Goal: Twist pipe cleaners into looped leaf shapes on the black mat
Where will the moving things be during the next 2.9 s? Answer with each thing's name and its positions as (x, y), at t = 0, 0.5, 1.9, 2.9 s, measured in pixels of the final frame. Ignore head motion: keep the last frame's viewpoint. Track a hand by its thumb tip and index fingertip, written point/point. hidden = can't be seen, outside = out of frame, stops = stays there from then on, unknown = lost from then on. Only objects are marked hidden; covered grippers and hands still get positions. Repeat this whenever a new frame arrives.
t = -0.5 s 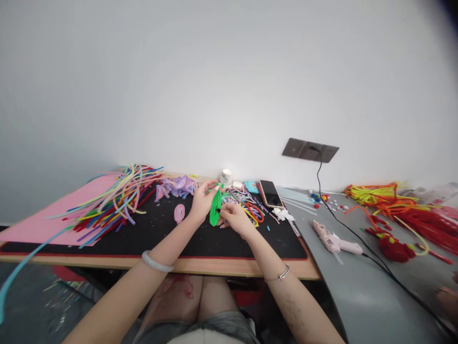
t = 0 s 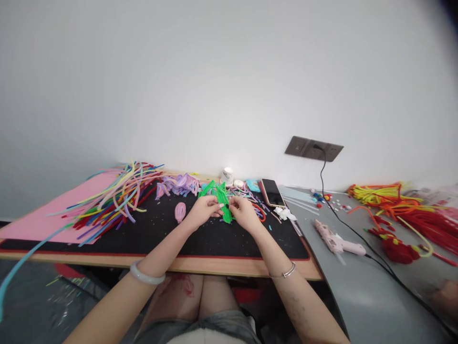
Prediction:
green looped pipe cleaner leaf: (225, 208) (223, 203) (226, 212) (215, 192)
left hand: (227, 205)/(220, 208) (220, 197)/(215, 198) (229, 215)/(224, 224) (215, 199)/(212, 212)
right hand: (231, 208)/(230, 209) (233, 205)/(232, 209) (233, 200)/(233, 204) (218, 179)/(219, 185)

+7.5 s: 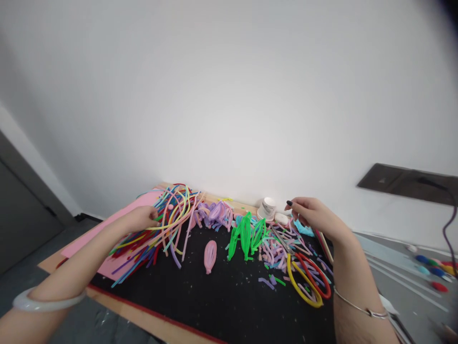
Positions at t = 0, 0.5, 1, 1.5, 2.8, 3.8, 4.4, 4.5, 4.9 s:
pair of green pipe cleaners: (158, 218) (161, 207) (164, 194) (168, 180) (276, 176) (280, 176) (280, 177) (280, 177) (276, 182)
single green pipe cleaner: hidden hidden hidden hidden hidden (176, 205) (174, 188) (175, 185) (195, 181)
right hand: (290, 206)/(290, 215) (292, 206)/(290, 214) (293, 206)/(291, 214) (295, 206)/(295, 216) (275, 194)/(281, 209) (278, 195)/(284, 209) (278, 196)/(282, 208) (278, 196)/(283, 208) (286, 188)/(279, 200)

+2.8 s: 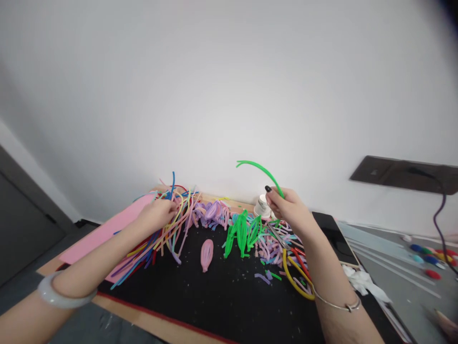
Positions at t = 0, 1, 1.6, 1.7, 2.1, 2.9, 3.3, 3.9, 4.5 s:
pair of green pipe cleaners: (266, 172) (271, 172) (270, 173) (270, 173) (266, 178) (240, 214) (245, 226) (251, 230) (256, 227)
single green pipe cleaner: hidden (172, 206) (169, 189) (169, 186) (186, 181) (237, 207) (241, 221) (248, 226) (253, 224)
left hand: (172, 214)/(171, 217) (174, 210)/(166, 212) (178, 186)/(172, 191) (179, 184)/(173, 189) (192, 160)/(193, 165) (243, 201)/(249, 207) (234, 200)/(236, 205) (226, 208)/(221, 208) (224, 211)/(221, 208)
right hand: (265, 190)/(272, 205) (270, 191)/(276, 205) (269, 192)/(274, 204) (270, 192)/(274, 204) (275, 183)/(270, 196) (248, 229)/(251, 238) (258, 245)/(256, 259) (284, 246)/(292, 262) (300, 238)/(307, 248)

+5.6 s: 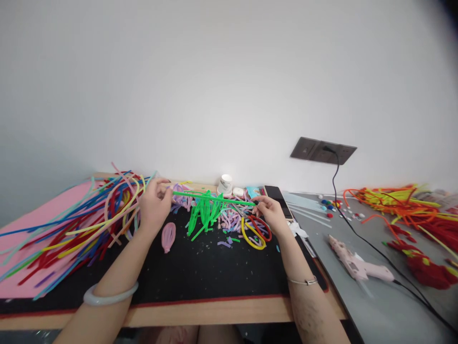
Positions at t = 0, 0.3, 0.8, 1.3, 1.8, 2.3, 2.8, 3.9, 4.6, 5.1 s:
pair of green pipe cleaners: (213, 199) (212, 208) (205, 215) (206, 211) (200, 210) (197, 208) (199, 210) (225, 215) (227, 214) (227, 210)
single green pipe cleaner: (213, 198) (210, 207) (203, 214) (204, 210) (199, 209) (196, 207) (198, 209) (225, 214) (227, 213) (227, 209)
left hand: (172, 189)/(168, 184) (176, 185)/(181, 182) (210, 209)/(215, 206) (204, 202)/(203, 206) (202, 203)/(197, 211) (197, 199)/(193, 205) (198, 201)/(192, 209) (208, 221)/(203, 228) (209, 219)/(206, 225) (209, 214)/(206, 217)
right hand: (258, 206)/(253, 201) (252, 205)/(248, 202) (241, 214)/(237, 211) (237, 220)/(232, 218) (236, 222)/(228, 220) (227, 228)/(223, 224) (230, 225)/(229, 224) (244, 209)/(249, 211) (248, 205)/(253, 206) (250, 202)/(251, 197)

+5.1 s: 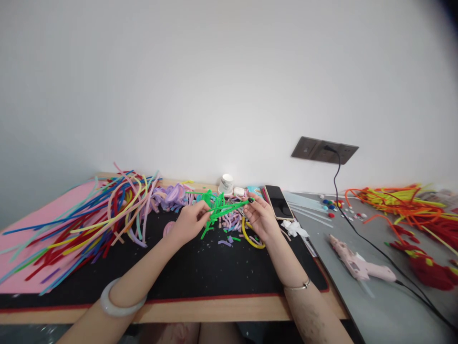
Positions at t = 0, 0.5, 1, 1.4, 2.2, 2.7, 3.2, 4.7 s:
pair of green pipe cleaners: (228, 209) (226, 205) (221, 213) (223, 216) (218, 206) (212, 198) (195, 206) (186, 210)
single green pipe cleaner: (228, 208) (226, 204) (221, 212) (223, 215) (218, 206) (211, 195) (195, 206) (189, 216)
left hand: (210, 213)/(207, 216) (209, 207)/(206, 206) (204, 211)/(199, 215) (204, 222)/(199, 224) (197, 206)/(192, 208) (196, 196)/(199, 197) (187, 190)/(194, 193) (178, 186)/(183, 196)
right hand: (250, 201)/(251, 196) (249, 203)/(251, 201) (246, 207)/(249, 205) (248, 206)/(251, 205) (246, 206)/(248, 207) (233, 208)/(237, 208) (211, 221)/(216, 221) (199, 233)/(203, 233)

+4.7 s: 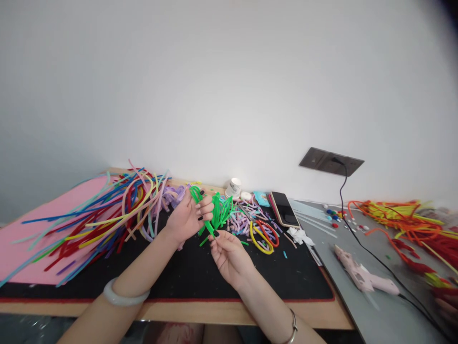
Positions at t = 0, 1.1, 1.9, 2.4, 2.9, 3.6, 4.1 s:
pair of green pipe cleaners: (203, 212) (202, 217) (201, 217) (208, 223) (214, 212) (220, 211) (222, 212)
single green pipe cleaner: (205, 218) (222, 188) (206, 236) (222, 271) (233, 244) (244, 215) (227, 213)
left hand: (195, 187)/(201, 198) (201, 189)/(206, 208) (219, 214)/(205, 206) (221, 215)/(214, 220) (219, 206)/(212, 222) (225, 212)/(217, 225) (226, 215)/(220, 228)
right hand: (214, 235)/(218, 236) (244, 210)/(237, 220) (216, 250)/(204, 256) (240, 203)/(238, 211) unknown

